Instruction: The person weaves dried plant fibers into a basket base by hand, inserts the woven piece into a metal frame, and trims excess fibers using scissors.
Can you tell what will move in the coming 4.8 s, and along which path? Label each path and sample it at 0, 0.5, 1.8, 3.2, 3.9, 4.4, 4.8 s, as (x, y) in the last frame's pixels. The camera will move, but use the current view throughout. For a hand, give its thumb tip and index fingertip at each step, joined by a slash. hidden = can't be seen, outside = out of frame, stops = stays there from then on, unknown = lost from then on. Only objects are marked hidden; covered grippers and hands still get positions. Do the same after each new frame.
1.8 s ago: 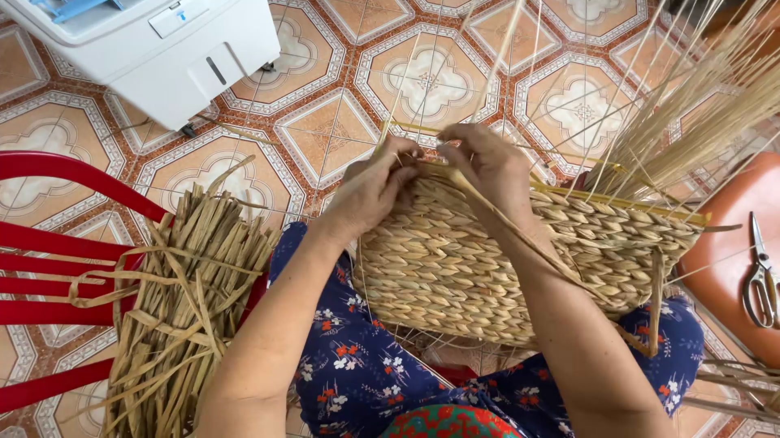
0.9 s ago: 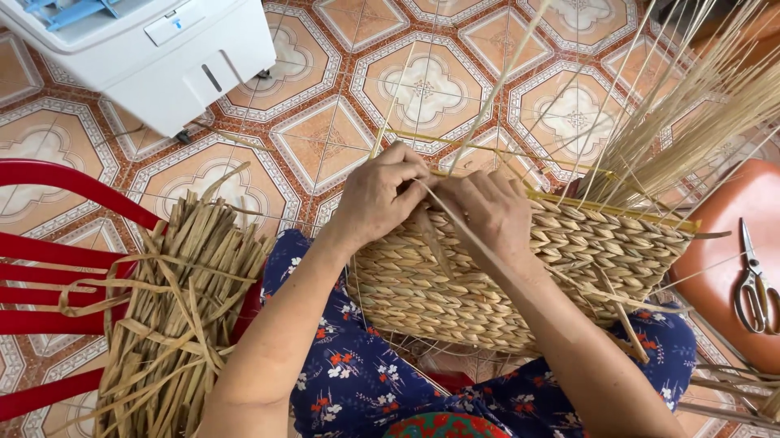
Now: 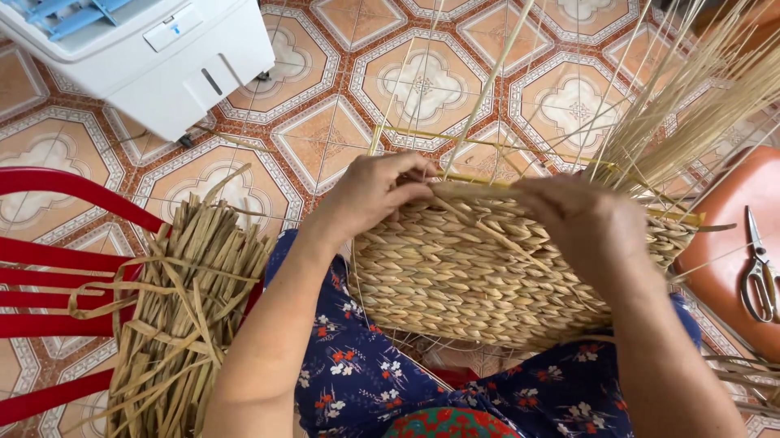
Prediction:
left hand: (430, 192)/(433, 181) (423, 179)/(429, 170) (449, 183)/(442, 155) (447, 175)/(448, 160) (455, 183)/(465, 154) (461, 181)/(463, 174) (473, 195)/(480, 172)
right hand: (521, 198)/(520, 186) (455, 168)/(450, 147) (461, 241)/(501, 203) (493, 156)/(496, 153) (472, 192)/(476, 183) (474, 195)/(486, 185) (497, 233)/(502, 223)

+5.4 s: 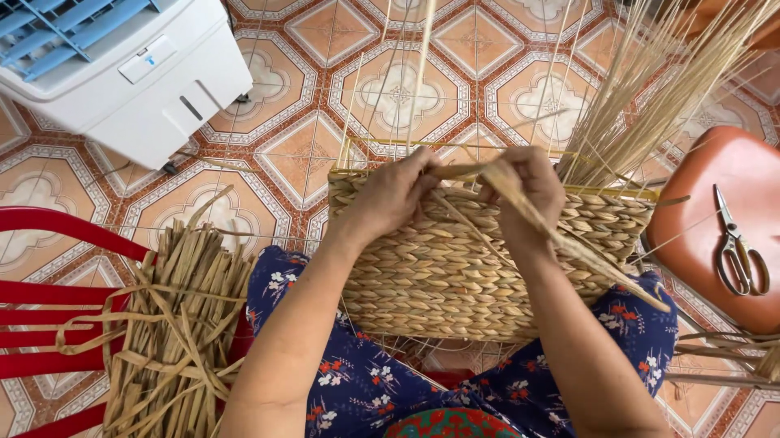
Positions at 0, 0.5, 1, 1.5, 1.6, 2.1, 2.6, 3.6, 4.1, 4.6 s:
left hand: (436, 182)/(434, 173) (454, 196)/(466, 181) (433, 181)/(430, 164) (449, 189)/(441, 177) (444, 194)/(443, 183) (438, 187)/(443, 180) (473, 183)/(470, 176) (470, 201)/(457, 182) (456, 193)/(461, 168) (473, 204)/(480, 194)
right hand: (489, 167)/(488, 167) (501, 221)/(514, 185) (506, 222)/(527, 223) (481, 248)/(491, 218) (489, 253)/(488, 230) (493, 208)/(486, 193) (495, 217)/(483, 219) (498, 234)/(510, 220) (581, 289)/(578, 254) (762, 255)/(751, 227)

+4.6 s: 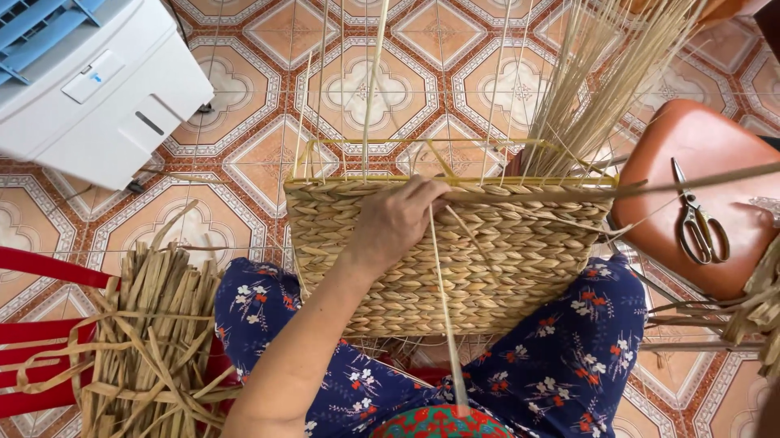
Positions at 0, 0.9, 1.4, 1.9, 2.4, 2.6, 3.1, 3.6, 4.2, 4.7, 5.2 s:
woven fiber basket on yellow metal frame: (441, 251) (440, 250) (445, 255) (444, 252) (443, 253) (442, 248) (435, 249) (434, 248) (447, 256) (443, 265) (441, 270)
left hand: (440, 199)/(445, 189) (429, 215)/(428, 200) (436, 217)/(437, 203) (425, 224)/(428, 218) (435, 224)/(427, 211) (441, 211)/(423, 205) (437, 187)/(428, 186) (431, 184)/(423, 165) (424, 180)/(418, 162) (431, 191)/(426, 174) (482, 234)/(477, 224)
right hand: (721, 224)/(709, 197) (449, 197)/(429, 172) (458, 190)/(457, 185) (508, 143)/(518, 143) (475, 175)/(472, 177) (489, 164)/(498, 165) (457, 183)/(453, 188) (481, 171)/(487, 172) (509, 176)/(500, 187) (505, 197)/(495, 205) (500, 186)/(490, 193)

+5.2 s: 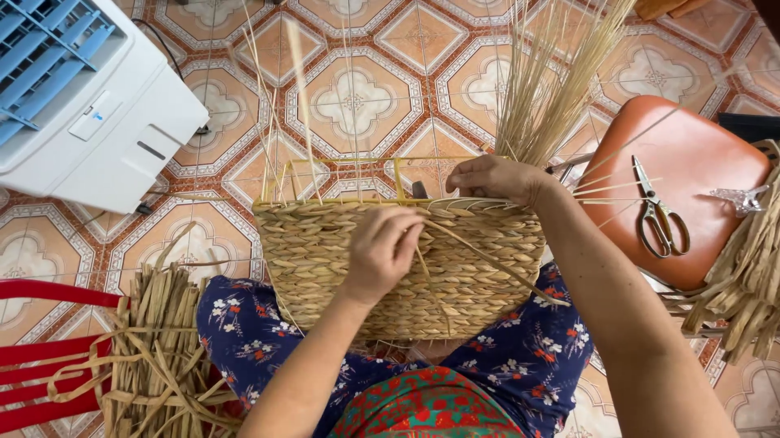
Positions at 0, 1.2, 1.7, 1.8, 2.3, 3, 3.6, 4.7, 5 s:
left hand: (425, 227)/(419, 218) (458, 201)/(448, 198) (424, 201)/(419, 193) (428, 214)/(425, 198) (400, 224)/(397, 215) (246, 260)/(253, 254) (425, 241)/(439, 229) (413, 216)/(408, 209) (420, 218)/(426, 209)
right hand: (456, 180)/(450, 187) (481, 179)/(473, 176) (525, 182)/(514, 178) (518, 208)/(508, 202) (510, 216)/(502, 210) (517, 216)/(511, 208) (483, 248)/(466, 241) (440, 213)/(441, 206) (449, 237)/(455, 214)

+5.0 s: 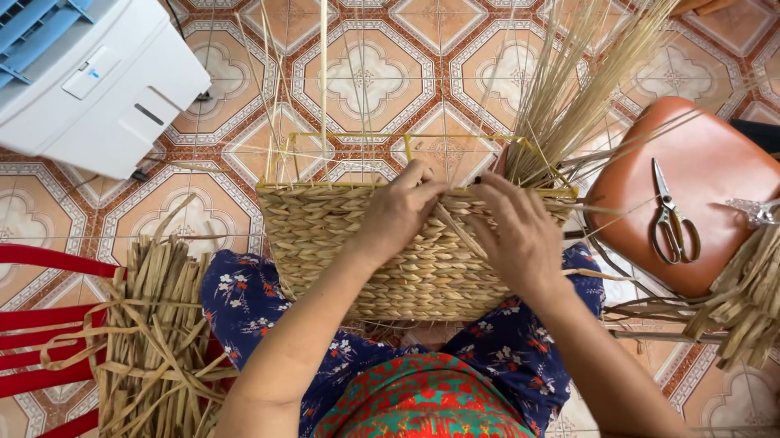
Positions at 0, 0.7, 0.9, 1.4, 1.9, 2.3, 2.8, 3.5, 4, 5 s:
left hand: (435, 195)/(443, 185) (438, 187)/(446, 186) (460, 205)/(456, 202) (443, 195)/(445, 192) (461, 193)/(456, 190) (462, 184)/(462, 194) (461, 205)/(452, 173) (451, 196)/(455, 192) (476, 196)/(473, 200) (475, 197)/(473, 194)
right hand: (467, 214)/(475, 191) (480, 252)/(483, 231) (494, 222)/(490, 204) (501, 175)/(495, 172) (524, 205)/(531, 167) (536, 216)/(542, 210) (499, 243)/(518, 219) (497, 212)/(495, 186) (502, 226)/(508, 209) (512, 247)/(520, 236)

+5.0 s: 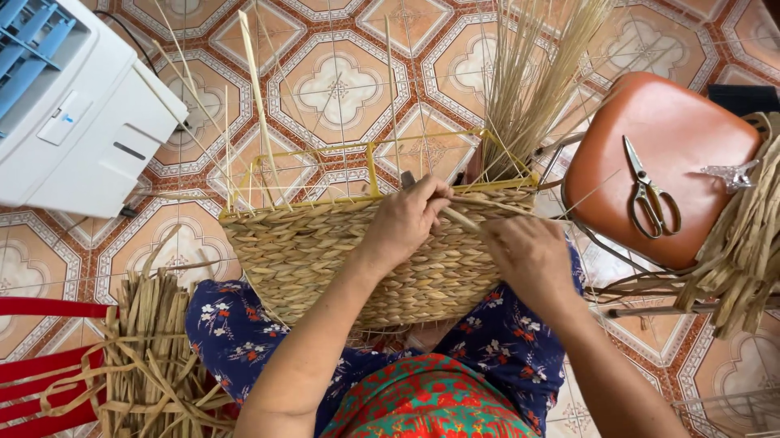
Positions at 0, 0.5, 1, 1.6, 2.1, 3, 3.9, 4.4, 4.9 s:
left hand: (447, 196)/(445, 193) (451, 196)/(445, 186) (463, 185)/(455, 190) (460, 186)/(462, 186) (468, 200)/(469, 193) (482, 196)/(477, 193) (470, 213)/(471, 201) (502, 208)/(496, 200) (488, 209)/(494, 202)
right hand: (488, 241)/(495, 229) (478, 188)/(479, 169) (496, 218)/(492, 196) (520, 209)/(534, 210) (493, 236)/(506, 225) (482, 226)/(488, 219) (542, 208)/(547, 200) (543, 219)/(543, 209) (519, 222)/(523, 212)

